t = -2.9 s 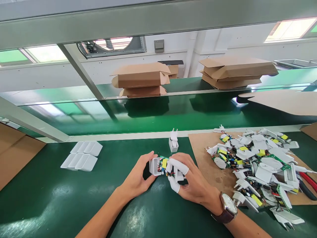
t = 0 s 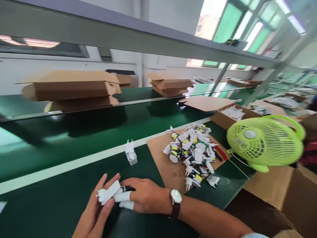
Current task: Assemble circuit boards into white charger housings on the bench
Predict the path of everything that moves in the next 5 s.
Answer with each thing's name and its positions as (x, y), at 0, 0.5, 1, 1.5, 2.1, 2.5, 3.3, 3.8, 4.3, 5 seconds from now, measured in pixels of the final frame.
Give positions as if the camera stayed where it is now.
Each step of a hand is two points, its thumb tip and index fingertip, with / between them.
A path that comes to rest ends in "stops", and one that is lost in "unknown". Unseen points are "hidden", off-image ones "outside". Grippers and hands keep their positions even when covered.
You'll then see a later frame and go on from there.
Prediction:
white charger housing: (117, 192) (120, 194) (119, 192) (122, 190) (122, 193) (118, 195) (107, 178) (124, 162) stops
circuit board with plug: (107, 194) (108, 195) (106, 197) (108, 194) (107, 197) (106, 187) (104, 170) (122, 154) stops
white charger housing: outside outside outside outside outside outside outside outside (59, 206) (101, 200)
left hand: (106, 199)/(104, 176) (110, 202)/(95, 179) (106, 200)/(105, 186) (114, 204)/(100, 182) (112, 200)/(98, 176) (119, 205)/(92, 189) (108, 185)/(94, 168) (81, 197)/(76, 180) (55, 214)/(42, 231) (106, 211)/(100, 213)
right hand: (121, 207)/(120, 200) (128, 195)/(118, 199) (124, 198)/(111, 196) (129, 195)/(115, 197) (124, 198)/(113, 195) (120, 187)/(113, 195) (122, 200)/(109, 196) (129, 209)/(112, 221) (127, 202)/(121, 197) (153, 176)/(138, 177)

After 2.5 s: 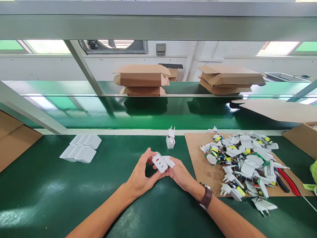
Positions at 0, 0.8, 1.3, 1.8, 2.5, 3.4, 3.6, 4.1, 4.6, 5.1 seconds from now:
white charger housing: (160, 163) (151, 149) (165, 142) stops
circuit board with plug: (151, 154) (151, 142) (164, 135) stops
white charger housing: (88, 155) (88, 155) (88, 155) (125, 153) (146, 162) (143, 161) (143, 162) (150, 164) stops
circuit board with plug: hidden hidden hidden hidden (183, 165) (156, 164) (160, 163) (158, 161) (154, 164) (154, 163)
left hand: (160, 170)/(149, 149) (152, 154)/(146, 138) (138, 152)/(137, 140) (126, 154)/(120, 160) (151, 169)/(146, 168) (145, 164)/(142, 146) (149, 173)/(143, 146) (149, 166)/(151, 152) (149, 166)/(153, 153) (150, 168)/(154, 153)
right hand: (163, 158)/(156, 161) (163, 167)/(157, 159) (166, 177)/(155, 177) (166, 171)/(162, 166) (190, 163)/(176, 158) (163, 169)/(156, 157) (168, 168)/(159, 162) (166, 170)/(156, 164) (162, 173)/(155, 163) (163, 172)/(156, 161)

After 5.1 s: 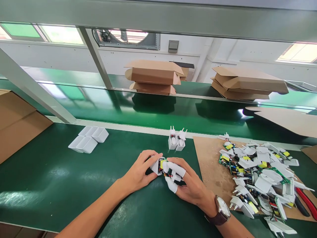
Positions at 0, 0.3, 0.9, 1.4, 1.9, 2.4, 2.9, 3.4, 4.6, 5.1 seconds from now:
white charger housing: (157, 166) (157, 167) (156, 166) (158, 169) (164, 166) (164, 166) (164, 167) (161, 168) (154, 145) (167, 142)
circuit board with plug: (163, 166) (164, 166) (163, 165) (163, 169) (157, 160) (158, 164) (156, 162) (155, 163) (153, 139) (167, 134)
left hand: (157, 169)/(163, 155) (158, 170)/(163, 154) (158, 171)/(162, 155) (159, 174)/(163, 159) (156, 164)/(158, 153) (155, 165)/(154, 148) (154, 163)/(154, 148) (151, 158)/(154, 150) (155, 149)/(147, 132) (139, 140)/(135, 133)
right hand: (172, 176)/(167, 164) (172, 176)/(168, 163) (173, 175)/(168, 163) (167, 177)/(164, 163) (165, 174)/(159, 165) (165, 174)/(161, 170) (165, 176)/(160, 171) (165, 175)/(159, 170) (184, 151)/(188, 139) (183, 158)/(184, 141)

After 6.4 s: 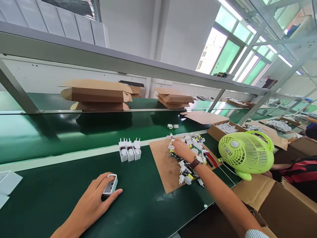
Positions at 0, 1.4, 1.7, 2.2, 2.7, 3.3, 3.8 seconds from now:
white charger housing: (109, 186) (115, 185) (115, 179) (115, 179) (115, 179) (115, 179) (111, 182)
circuit board with plug: (172, 151) (145, 184) (143, 187) (138, 189) (139, 188) (131, 188) (132, 188)
circuit board with plug: hidden (144, 172) (145, 176) (142, 177) (169, 153) stops
circuit board with plug: (170, 126) (170, 126) (170, 126) (170, 126) (170, 126) (149, 132) (158, 143)
left hand: (118, 189)/(115, 180) (130, 198)/(133, 183) (130, 196)/(135, 186) (129, 196)/(134, 188) (127, 198)/(132, 190) (123, 193)/(126, 187) (112, 185)/(110, 169)
right hand: (177, 147)/(172, 147) (153, 175)/(142, 164) (155, 178)/(146, 175) (148, 184)/(136, 174) (169, 154)/(164, 147) (151, 131)/(152, 131) (143, 192)/(130, 177)

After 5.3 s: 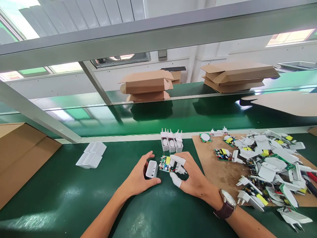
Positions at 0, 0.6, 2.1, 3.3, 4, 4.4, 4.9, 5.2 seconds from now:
white charger housing: (152, 170) (155, 171) (164, 172) (165, 169) (161, 167) (155, 147) (159, 147) (159, 147)
circuit board with plug: (166, 164) (161, 170) (158, 169) (157, 167) (164, 157) (152, 141) (158, 140) (158, 140)
white charger housing: (94, 161) (94, 161) (94, 161) (94, 161) (94, 161) (94, 161) (93, 162) (102, 165)
left hand: (157, 177)/(153, 153) (158, 172)/(158, 158) (162, 175)/(162, 159) (152, 164)/(156, 168) (161, 175)/(156, 158) (155, 150)/(150, 137) (95, 158)/(92, 159) (104, 155)/(102, 151)
right hand: (175, 170)/(169, 156) (173, 177)/(163, 167) (175, 170)/(167, 165) (168, 176)/(161, 170) (165, 168)/(160, 163) (169, 177)/(162, 174) (175, 187)/(164, 181) (178, 170)/(173, 163)

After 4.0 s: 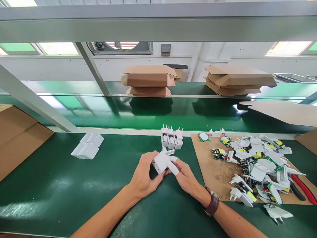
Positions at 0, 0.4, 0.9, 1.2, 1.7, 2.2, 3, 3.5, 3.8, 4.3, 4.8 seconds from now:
white charger housing: (160, 162) (154, 143) (159, 143) stops
circuit board with plug: (165, 153) (152, 137) (158, 136) stops
circuit board with plug: (204, 137) (204, 137) (204, 137) (204, 137) (201, 142) (177, 166) (176, 167) (176, 166) (176, 167) (170, 159) (165, 164)
white charger housing: (91, 151) (91, 151) (90, 153) (100, 156) (117, 163) (152, 156) (153, 155) (153, 155) (154, 156) (157, 165) (157, 166)
left hand: (161, 170)/(157, 153) (154, 145)/(150, 132) (93, 149)/(89, 150) (104, 147)/(100, 143) (115, 159)/(119, 158) (143, 165)/(150, 163) (131, 125)/(132, 124) (135, 117)/(128, 109) (157, 164)/(156, 146) (161, 177)/(158, 153) (160, 172)/(158, 151)
right hand: (166, 163)/(160, 159) (168, 173)/(161, 169) (172, 182)/(162, 176) (177, 166)/(172, 160) (212, 147)/(205, 146) (184, 160)/(177, 159) (186, 172)/(182, 167) (187, 171)/(181, 168) (188, 171)/(184, 170) (180, 165)/(172, 152) (175, 171)/(169, 157)

